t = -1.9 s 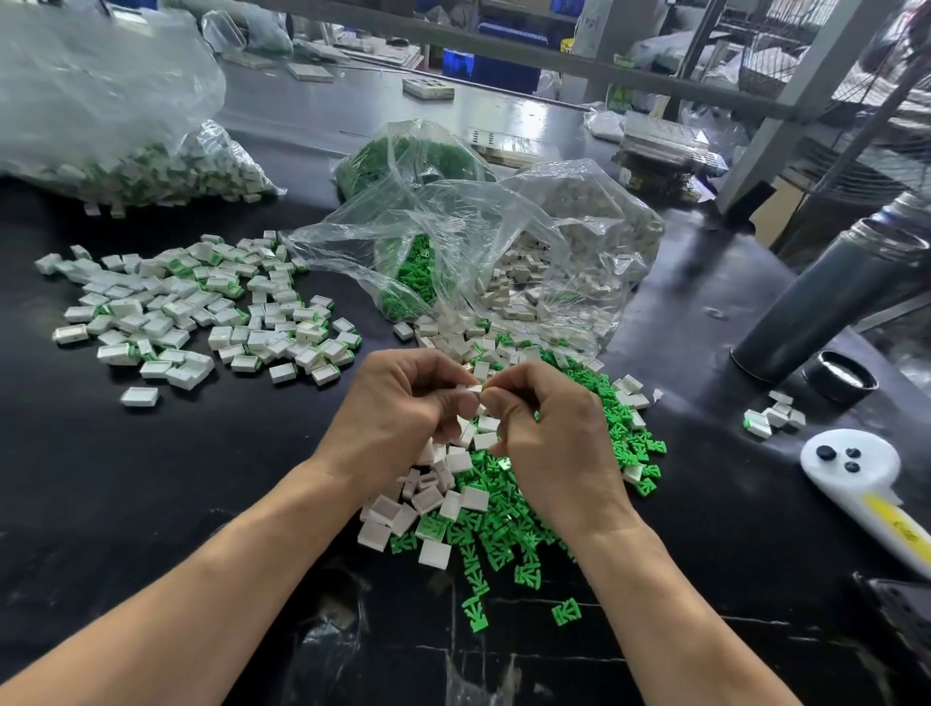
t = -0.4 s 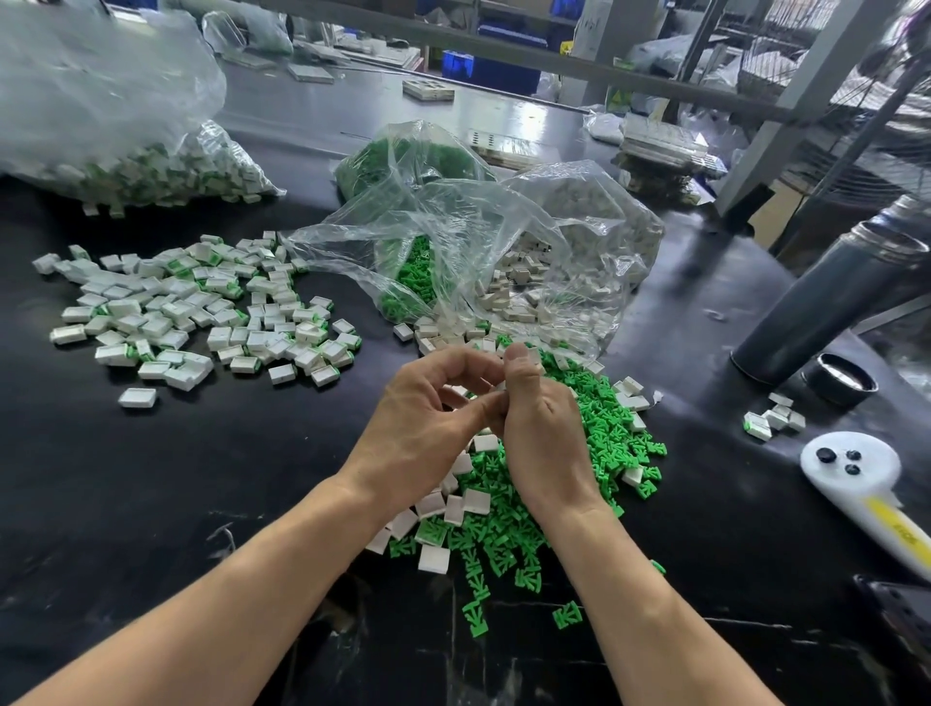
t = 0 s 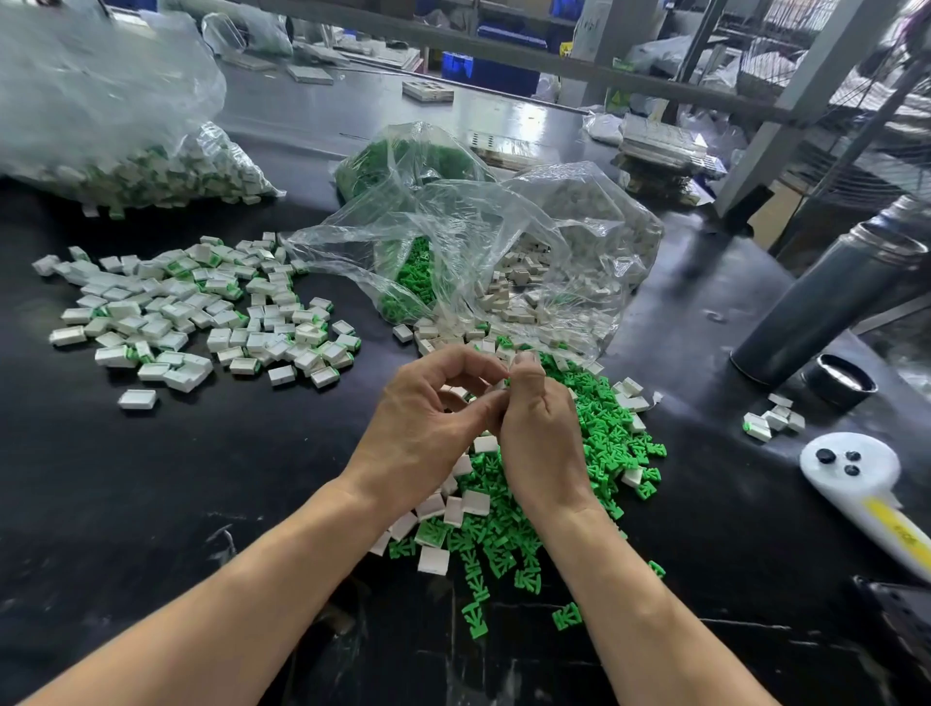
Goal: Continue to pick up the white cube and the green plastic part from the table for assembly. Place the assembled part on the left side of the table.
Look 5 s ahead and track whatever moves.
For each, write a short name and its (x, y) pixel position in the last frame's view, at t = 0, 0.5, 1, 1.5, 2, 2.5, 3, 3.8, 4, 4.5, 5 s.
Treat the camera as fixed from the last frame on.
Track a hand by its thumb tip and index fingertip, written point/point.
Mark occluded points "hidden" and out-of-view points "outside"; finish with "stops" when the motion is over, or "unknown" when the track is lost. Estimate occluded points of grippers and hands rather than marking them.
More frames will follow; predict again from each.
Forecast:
white cube with green insert: (502, 386) (501, 389) (489, 372) (480, 384) (397, 367) (343, 331) hidden hidden hidden hidden hidden
white plastic cube: hidden hidden hidden hidden hidden hidden hidden (461, 373) (473, 376) (479, 384) (489, 395)
left hand: (511, 395)/(509, 383) (507, 398)/(506, 390) (489, 386)/(486, 373) (499, 397)/(485, 377) (410, 370)/(403, 353) (357, 340)/(346, 321) (441, 396)/(460, 366) (461, 384)/(469, 353) (474, 393)/(482, 361) (488, 405)/(479, 373) (492, 415)/(486, 386)
right hand: (524, 348)/(460, 389) (525, 358)/(467, 408) (526, 348)/(497, 378) (493, 373)/(492, 382) (561, 360)/(498, 406) (557, 393)/(540, 356) (516, 410)/(515, 410) (505, 411)/(518, 412) (508, 391)/(513, 377) (505, 382)/(503, 375) (511, 371)/(507, 386)

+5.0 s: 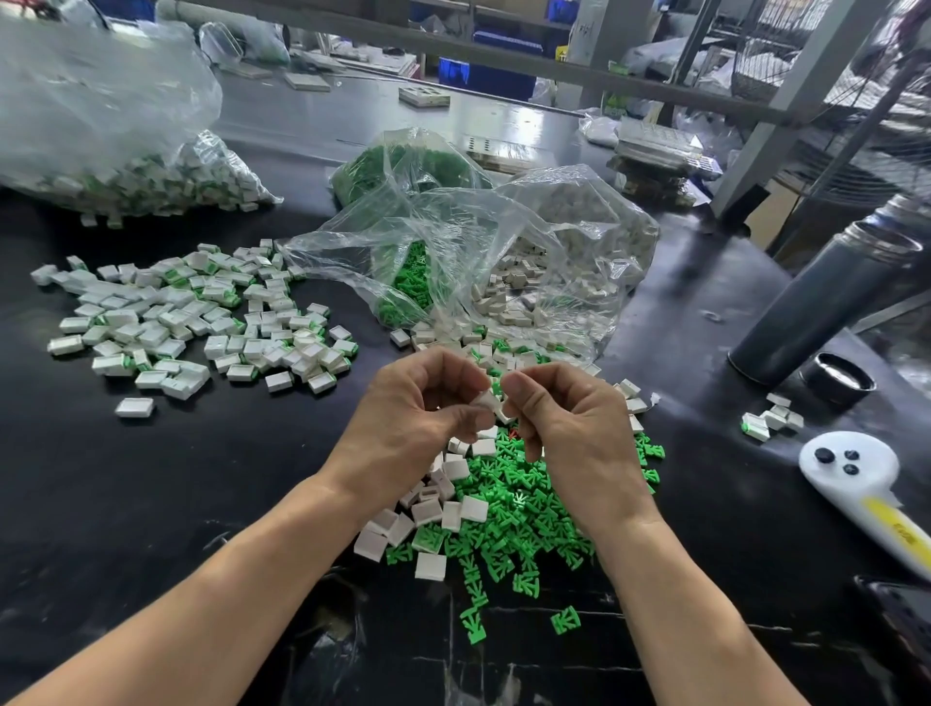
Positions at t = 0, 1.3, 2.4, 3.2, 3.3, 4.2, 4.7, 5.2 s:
white plastic cube: (486, 399) (483, 405) (502, 384) (497, 389) (494, 391) (484, 379) (478, 388) (412, 381)
green plastic clip: (496, 384) (497, 399) (507, 381) hidden hidden (490, 377) (484, 379) (418, 380)
left hand: (489, 418)/(482, 390) (488, 413)/(497, 394) (496, 390)/(508, 378) (493, 395)/(503, 391) (493, 399)/(504, 395) (484, 387)/(489, 381) (488, 402)/(481, 381) (424, 388)/(414, 372)
right hand: (507, 375)/(503, 389) (495, 401)/(495, 408) (525, 345)/(472, 422) (519, 355)/(458, 419) (516, 357)/(455, 416) (515, 344)/(468, 403) (494, 375)/(487, 386) (504, 375)/(498, 402)

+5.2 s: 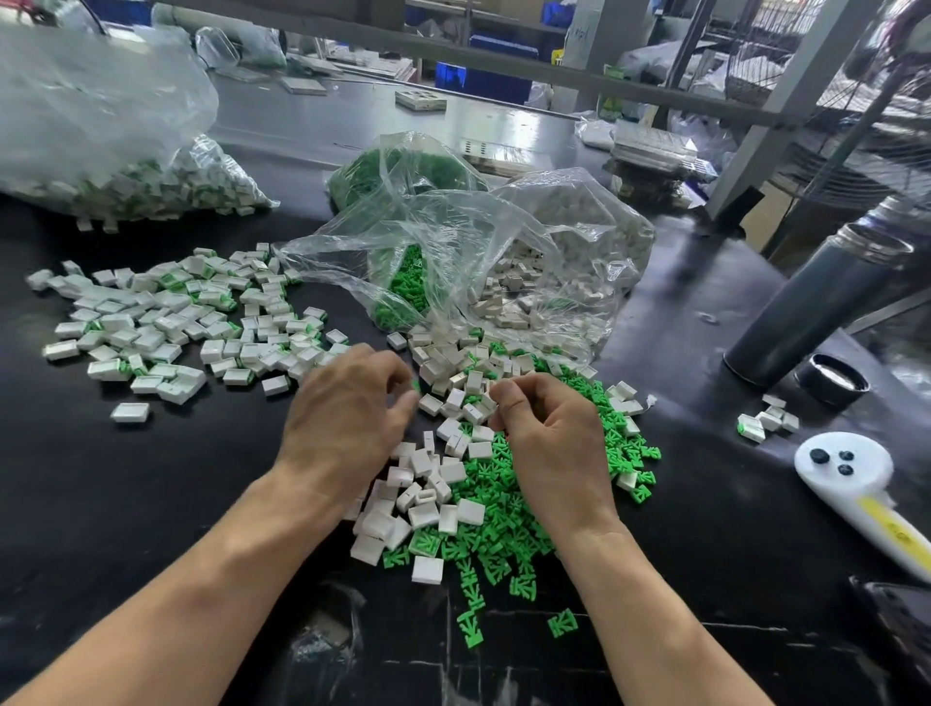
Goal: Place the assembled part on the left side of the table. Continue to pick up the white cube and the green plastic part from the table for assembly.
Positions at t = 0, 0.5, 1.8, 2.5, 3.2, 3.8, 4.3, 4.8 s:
white plastic cube: (409, 384) (343, 356) hidden hidden hidden hidden hidden hidden
green plastic clip: (415, 383) (349, 356) hidden hidden hidden hidden hidden hidden
white plastic cube: hidden hidden (441, 378) (459, 382) (477, 386) (479, 398) (475, 401) (472, 389)
green plastic clip: hidden hidden (509, 383) (491, 394) (492, 381) (487, 389) (482, 399) (482, 389)
left hand: (421, 391)/(411, 375) (346, 368)/(348, 345) (445, 389)/(452, 374) (457, 387)/(459, 374) (474, 393)/(475, 378) (486, 407)/(475, 399) (479, 411)/(475, 398) (477, 397)/(471, 391)
right hand: (501, 378)/(495, 404) (513, 390)/(515, 391) (514, 393)/(504, 377) (496, 400)/(494, 384) (498, 382)/(497, 374) (491, 386)/(492, 381) (490, 399)/(486, 394) (490, 393)/(485, 393)

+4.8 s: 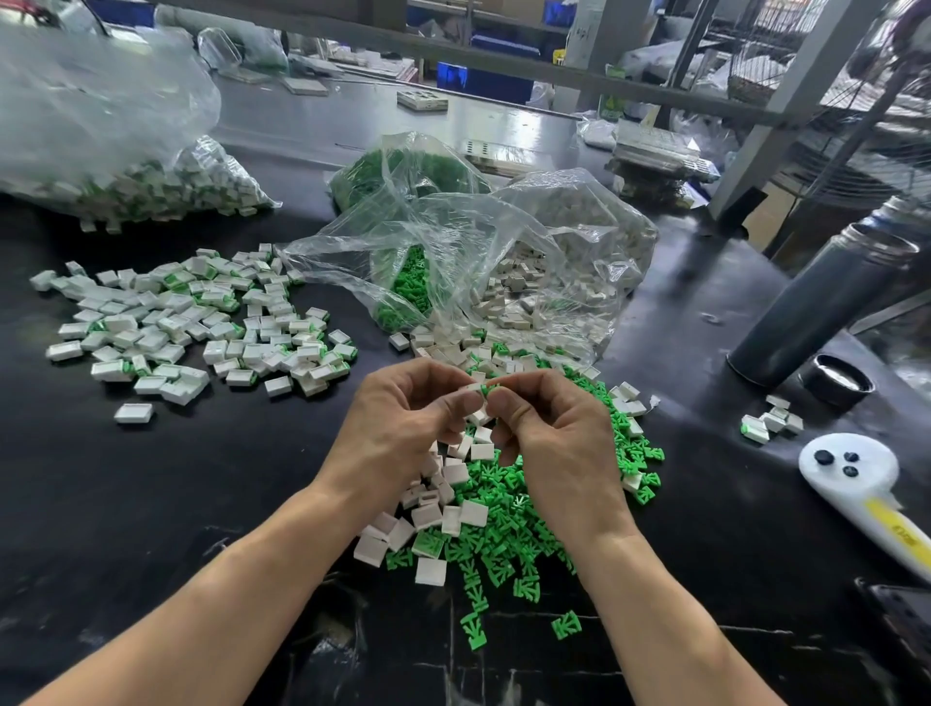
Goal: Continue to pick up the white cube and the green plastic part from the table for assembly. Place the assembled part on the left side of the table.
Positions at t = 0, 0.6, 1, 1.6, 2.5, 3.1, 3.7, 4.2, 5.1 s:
white plastic cube: (474, 390) (471, 395) (471, 400) (490, 391) (500, 399) (496, 398) (472, 385) (418, 391) hidden
green plastic clip: (484, 390) (478, 394) (478, 398) (500, 391) hidden hidden (478, 377) (424, 391) hidden
left hand: (480, 398)/(474, 392) (463, 406)/(470, 400) (459, 410)/(471, 403) (491, 401)/(486, 392) (510, 405)/(510, 396) (506, 406)/(506, 397) (488, 398)/(471, 376) (430, 396)/(421, 383) (438, 416)/(412, 426)
right hand: (492, 394)/(488, 394) (481, 403)/(478, 402) (479, 413)/(475, 413) (525, 352)/(476, 384) (521, 360)/(461, 384) (519, 362)/(457, 393) (488, 378)/(484, 383) (504, 375)/(499, 397) (502, 428)/(509, 433)

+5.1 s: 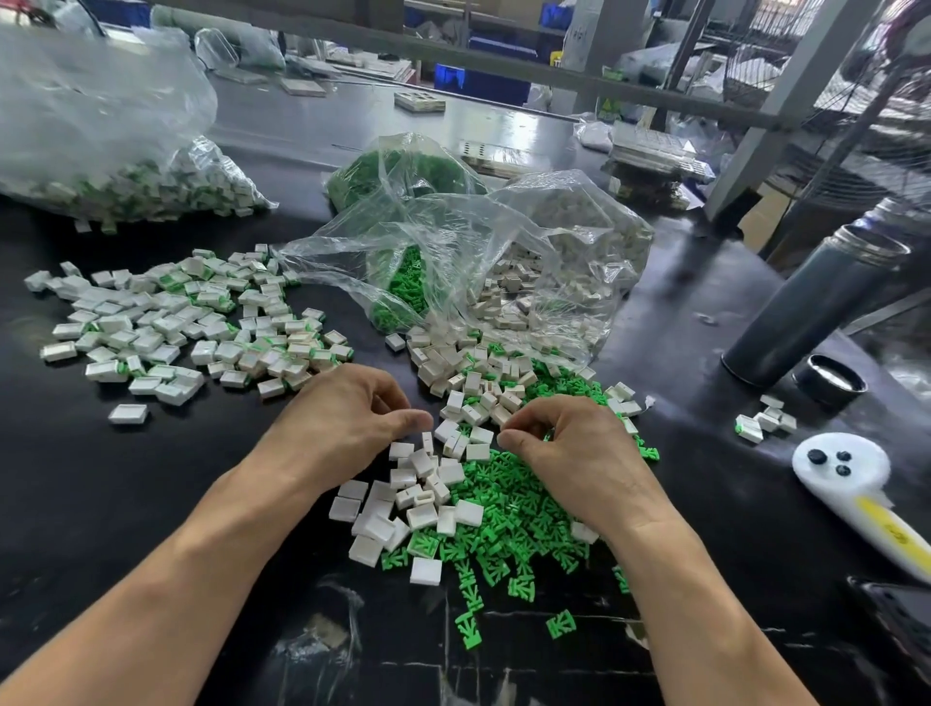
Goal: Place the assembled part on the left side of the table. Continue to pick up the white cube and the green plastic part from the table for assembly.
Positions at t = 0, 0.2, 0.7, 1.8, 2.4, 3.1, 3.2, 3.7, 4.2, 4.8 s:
white plastic cube: (428, 441) (428, 441) (432, 445) (445, 395) (462, 386) (471, 378) (469, 379) (471, 380) (482, 386) (464, 391)
green plastic clip: hidden hidden hidden hidden (496, 384) (495, 375) (497, 376) (490, 377) (494, 377) (476, 391)
left hand: (434, 417)/(408, 426) (439, 418)/(413, 430) (441, 426)/(428, 440) (456, 407)/(446, 389) (465, 398)/(474, 381) (461, 371)/(467, 368) (465, 374)/(468, 373) (461, 385)/(465, 375) (479, 397)/(472, 386) (469, 401)/(466, 389)
right hand: (497, 428)/(505, 433) (489, 428)/(503, 432) (483, 438)/(494, 444) (501, 409)/(504, 403) (497, 397)/(495, 378) (502, 388)/(495, 362) (503, 389)/(495, 364) (496, 387)/(493, 376) (495, 380)/(497, 377) (480, 399)/(482, 393)

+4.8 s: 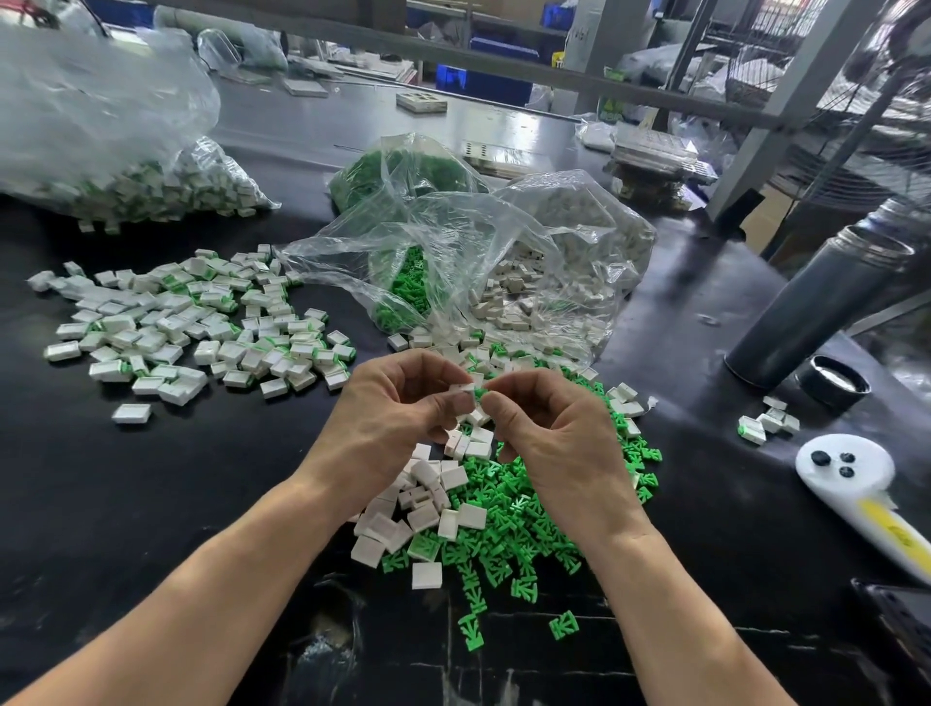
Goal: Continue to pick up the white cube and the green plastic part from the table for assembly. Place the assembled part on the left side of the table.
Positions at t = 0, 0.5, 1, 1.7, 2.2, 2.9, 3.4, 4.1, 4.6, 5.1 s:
white plastic cube: (467, 392) (465, 403) (463, 406) (470, 390) (488, 391) (487, 393) (484, 394) (464, 379) (471, 393) (464, 399)
left hand: (472, 401)/(468, 389) (457, 411)/(467, 400) (456, 414)/(468, 408) (469, 396)/(471, 389) (491, 402)/(493, 391) (495, 403)/(498, 397) (496, 400)/(498, 398) (473, 387)/(468, 378) (484, 409)/(472, 391) (474, 409)/(465, 393)
right hand: (482, 400)/(484, 394) (479, 411)/(478, 410) (477, 413)/(475, 415) (506, 376)/(481, 396) (509, 353)/(467, 427) (508, 360)/(442, 403) (507, 366)/(449, 405) (494, 365)/(483, 380) (480, 387)/(476, 396) (484, 389)/(483, 402)

